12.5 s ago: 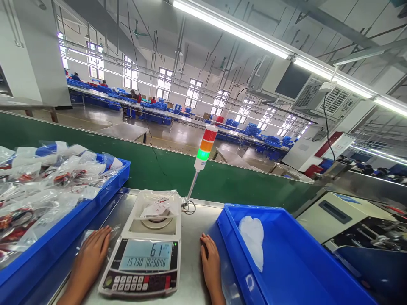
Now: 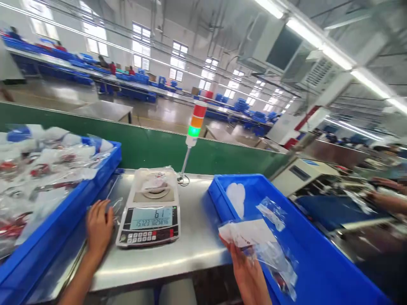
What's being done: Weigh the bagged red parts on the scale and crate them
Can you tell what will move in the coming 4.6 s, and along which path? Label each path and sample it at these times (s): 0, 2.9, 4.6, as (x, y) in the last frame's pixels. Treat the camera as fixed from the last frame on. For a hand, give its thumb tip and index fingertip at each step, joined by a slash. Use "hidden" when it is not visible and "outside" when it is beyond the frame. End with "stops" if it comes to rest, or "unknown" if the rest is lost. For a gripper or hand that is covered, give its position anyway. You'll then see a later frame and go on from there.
clear bag of red parts: hidden (215, 192) (160, 182)
left hand: (110, 209)/(112, 201) (144, 171)/(148, 173) (160, 176)/(164, 174)
right hand: (241, 252)/(234, 236) (217, 194)/(218, 190) (259, 229)/(264, 213)

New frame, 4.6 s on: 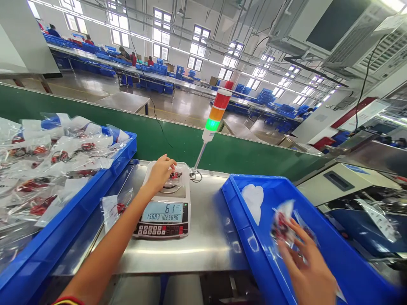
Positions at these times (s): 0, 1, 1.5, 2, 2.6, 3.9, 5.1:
clear bag of red parts: (283, 224) (170, 175) (172, 176) (172, 174) (80, 152) hidden hidden
clear bag of red parts: hidden (306, 268) (305, 269) (317, 254) (162, 172) (166, 170) hidden
clear bag of red parts: hidden hidden hidden hidden hidden (324, 283) (166, 181)
left hand: (172, 170)/(177, 169) (167, 171)/(169, 170) (168, 172)/(175, 170) (171, 171)/(174, 172) (82, 152)/(80, 147) (168, 174)/(171, 170) (154, 175)/(156, 171)

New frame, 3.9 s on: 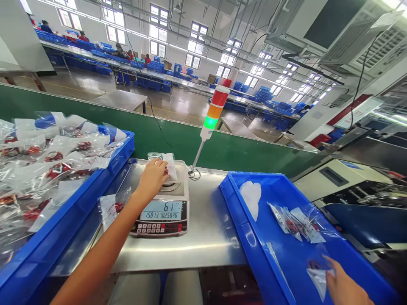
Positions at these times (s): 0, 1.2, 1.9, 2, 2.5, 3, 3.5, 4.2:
clear bag of red parts: (318, 274) (163, 179) (160, 159) (135, 151) hidden hidden hidden hidden
clear bag of red parts: hidden hidden (214, 169) (185, 160) (166, 176) (166, 176) (171, 176) (68, 145)
clear bag of red parts: (304, 225) (304, 225) (304, 225) (304, 225) (304, 225) (304, 225) (299, 224) (156, 182)
left hand: (165, 173)/(169, 168) (151, 173)/(153, 169) (152, 160)/(152, 160) (132, 153)/(132, 153) (61, 151)/(55, 142) (156, 174)/(160, 167) (167, 173)/(176, 170) (66, 136)/(70, 138)
right hand: (330, 263)/(324, 255) (268, 269)/(265, 256) (214, 176)/(216, 161) (195, 171)/(193, 158) (247, 184)/(248, 179) (279, 230)/(276, 222) (316, 226)/(311, 223) (177, 175)/(172, 180)

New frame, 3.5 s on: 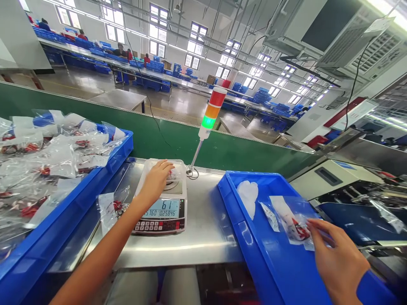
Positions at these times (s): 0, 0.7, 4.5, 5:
clear bag of red parts: (169, 175) (68, 142) hidden hidden
clear bag of red parts: (294, 222) (154, 180) hidden hidden
left hand: (166, 172)/(174, 169) (66, 133)/(70, 135) (4, 122)/outside (162, 168)/(165, 166)
right hand: (309, 224)/(306, 221) (176, 174)/(171, 178) (227, 183)/(223, 178) (274, 272)/(270, 260)

